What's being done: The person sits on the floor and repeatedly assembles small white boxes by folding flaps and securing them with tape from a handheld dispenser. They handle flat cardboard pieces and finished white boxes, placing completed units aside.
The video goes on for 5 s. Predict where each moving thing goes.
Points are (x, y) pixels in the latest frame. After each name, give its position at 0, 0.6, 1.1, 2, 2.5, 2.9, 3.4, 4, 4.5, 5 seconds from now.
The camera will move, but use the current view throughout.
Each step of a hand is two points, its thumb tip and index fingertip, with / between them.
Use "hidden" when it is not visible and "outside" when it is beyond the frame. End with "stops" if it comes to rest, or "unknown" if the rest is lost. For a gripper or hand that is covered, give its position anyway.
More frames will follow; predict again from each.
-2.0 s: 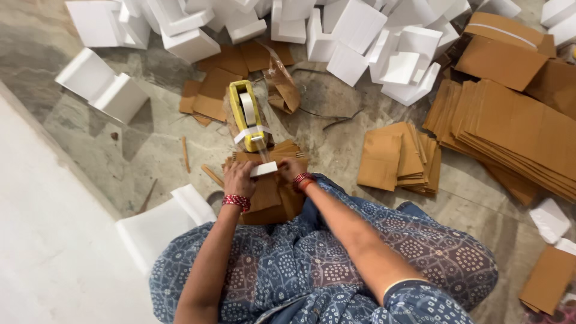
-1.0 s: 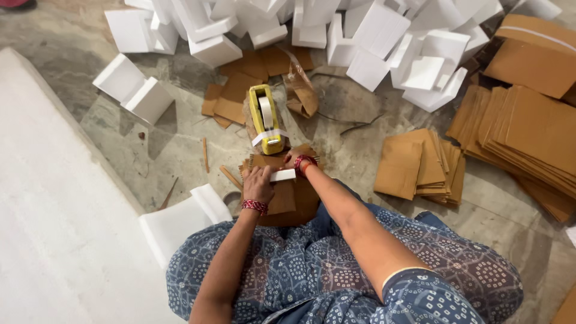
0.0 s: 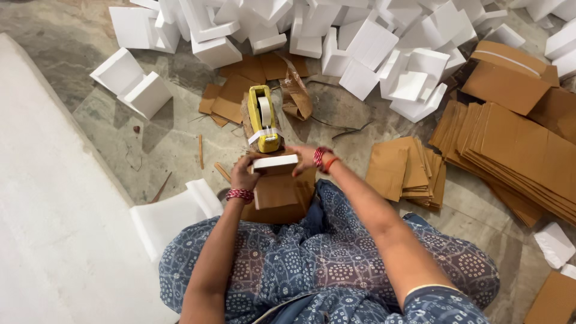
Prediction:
white foam corner with brown cardboard cover: (275, 176) (281, 180) (290, 181) (287, 182) (290, 183) (290, 182) (289, 165) (287, 164) (285, 164) (291, 168)
left hand: (263, 171)/(259, 158) (276, 172)/(271, 158) (276, 180)/(281, 164) (280, 175)/(275, 169) (284, 175)/(269, 166) (276, 180)/(281, 168) (282, 174)/(273, 156) (275, 173)/(272, 156) stops
right hand: (291, 178)/(281, 147) (275, 150)/(277, 150) (281, 185)/(280, 179) (267, 146)/(270, 152) (275, 164)/(281, 164) (279, 156)/(282, 157) (295, 169)/(299, 153) (267, 126)/(273, 130) (294, 173)/(292, 174) (288, 189)/(284, 187)

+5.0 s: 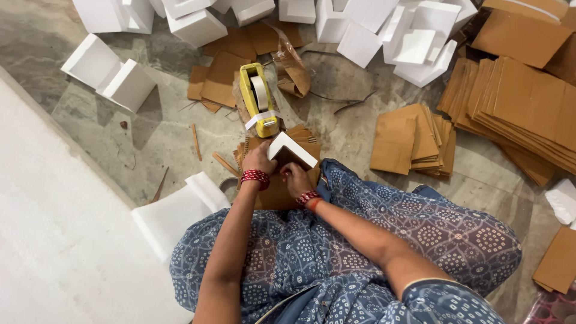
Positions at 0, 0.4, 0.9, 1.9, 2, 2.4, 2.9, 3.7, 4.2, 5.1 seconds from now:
white foam corner with brown cardboard cover: (290, 151) (293, 149) (292, 160) (300, 167) (302, 166) (311, 168) (297, 135) (307, 179) hidden hidden
left hand: (274, 160)/(271, 141) (275, 162)/(274, 141) (275, 166)/(275, 146) (299, 180)/(304, 166) (298, 177)/(307, 166) (305, 178)/(314, 169) (284, 152)/(276, 139) (281, 169)/(287, 170) (258, 176)/(245, 166) (260, 187)/(226, 162)
right hand: (289, 172)/(284, 171) (273, 169)/(275, 166) (279, 127)/(279, 128) (309, 137)/(313, 136) (319, 133)/(321, 131) (325, 147)/(337, 127) (313, 165)/(302, 166) (319, 172)/(320, 145) outside (365, 51)/(379, 36)

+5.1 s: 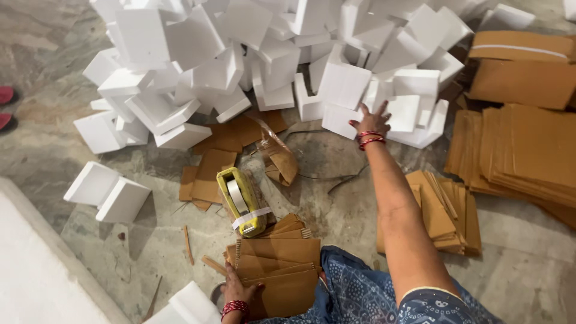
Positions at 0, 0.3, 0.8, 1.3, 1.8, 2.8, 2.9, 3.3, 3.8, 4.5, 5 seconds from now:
white foam corner piece: (396, 110) (398, 135) (400, 149) (398, 147) (399, 162) (382, 146) (380, 148) (364, 153) (355, 167) (339, 198) (336, 217)
left hand: (259, 287)/(222, 262) (259, 288)/(223, 263) (260, 287)/(222, 264) (259, 278)/(221, 255) (267, 280)/(225, 262) (263, 279)/(229, 258) (262, 280)/(228, 260) (258, 286)/(222, 264) (260, 280)/(225, 258) (263, 286)/(227, 262) (263, 275)/(226, 255)
right hand: (351, 123)/(362, 106) (362, 152)/(370, 146) (359, 145)/(373, 120) (381, 141)/(379, 139) (373, 189)/(376, 168) (358, 168)/(360, 167) (357, 164)/(360, 163) (342, 181)/(354, 157) (338, 196)/(343, 175) (349, 190)/(359, 166) (350, 210)/(363, 198)

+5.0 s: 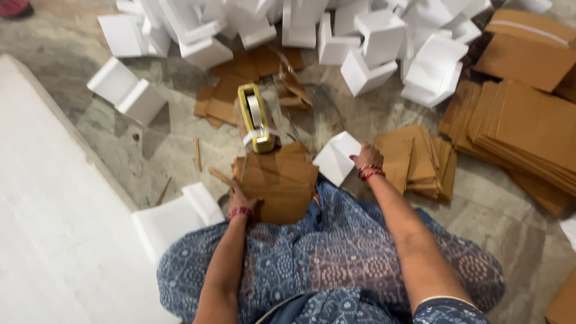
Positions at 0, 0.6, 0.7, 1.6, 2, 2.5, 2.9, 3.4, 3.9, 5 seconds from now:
white foam corner piece: (338, 157) (330, 168) (323, 180) (272, 181) (267, 181) (269, 186) (275, 186) (273, 186) (270, 192) (277, 196)
brown cardboard sheet: (277, 204) (277, 204) (277, 204) (256, 194) (253, 191) (254, 191) (263, 191) (268, 188) hidden hidden
folded brown cardboard piece: (393, 160) (393, 160) (393, 160) (393, 160) (393, 160) (393, 160) (393, 160) (393, 160) (375, 165) (357, 127)
left hand: (261, 200)/(230, 177) (245, 197)/(234, 194) (248, 197)/(235, 190) (235, 178)/(229, 177) (236, 174)/(235, 179) (241, 172)/(242, 179) (271, 189)/(258, 171) (264, 193)/(252, 164) (249, 192)/(257, 163) (262, 189)/(277, 166)
right hand: (350, 156)/(364, 148) (352, 164)/(340, 156) (342, 172)/(329, 169) (266, 171)/(264, 176) (257, 178)/(252, 181) (257, 181)/(249, 180) (262, 178)/(257, 164) (279, 172)/(271, 157) (365, 178)/(382, 156) (369, 139)/(368, 130)

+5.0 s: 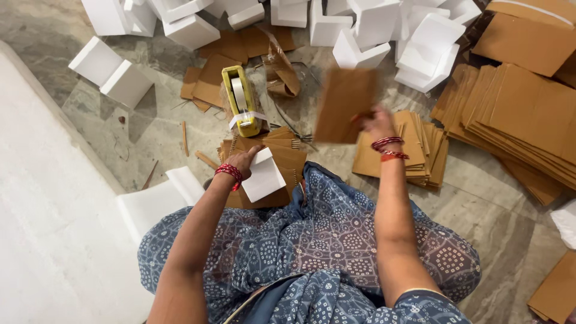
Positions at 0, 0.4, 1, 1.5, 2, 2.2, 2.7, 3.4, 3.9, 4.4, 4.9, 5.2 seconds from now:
white foam corner piece: (262, 176) (265, 182) (264, 176) (267, 173) (265, 175) (261, 174) (258, 172) (254, 165) (254, 167) (248, 163) (251, 158) (252, 158)
brown cardboard sheet: hidden hidden hidden hidden hidden (257, 161) (253, 158) (255, 151) (252, 150) (248, 148) hidden hidden
folded brown cardboard piece: (345, 105) (264, 171) (266, 187) (266, 187) (264, 187) (265, 184) (260, 183) (254, 179) (253, 183) (245, 176) stops
left hand: (246, 168)/(262, 145) (259, 162)/(266, 143) (272, 183)/(269, 149) (261, 172)/(258, 160) (262, 162)/(261, 150) (218, 158)/(222, 152) (239, 170)/(238, 161) (249, 165)/(251, 150) (246, 164)/(249, 153) (242, 162)/(244, 148) (247, 158)/(250, 142) (243, 154)/(250, 142)
right hand: (357, 118)/(356, 109) (279, 169)/(273, 162) (280, 160)/(280, 156) (270, 166)/(275, 150) (267, 156)/(262, 156) (270, 154)/(264, 154) (264, 159)/(260, 150) (256, 160)/(257, 152) (256, 166)/(250, 147) (255, 149)/(255, 133) (252, 113)/(258, 115) (262, 157)/(263, 159)

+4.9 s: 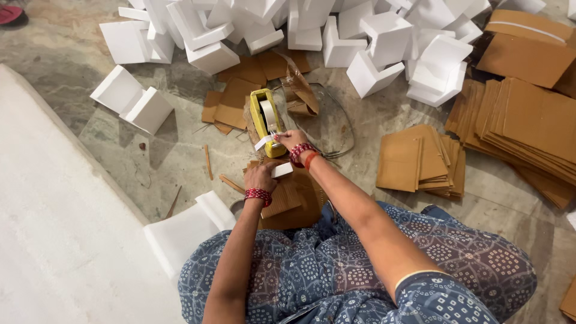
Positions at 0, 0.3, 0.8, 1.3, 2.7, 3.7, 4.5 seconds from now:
white foam corner piece: (281, 179) (281, 179) (286, 181) (284, 182) (294, 184) (296, 181) (290, 178)
folded brown cardboard piece: (283, 195) (282, 198) (287, 200) (287, 197) (295, 200) (299, 198) (296, 193)
right hand: (276, 134)/(280, 136) (291, 177)/(291, 179) (293, 188)/(298, 179) (291, 159)/(290, 160) (296, 178)/(286, 163) (303, 173)/(303, 162) (271, 136)/(278, 140)

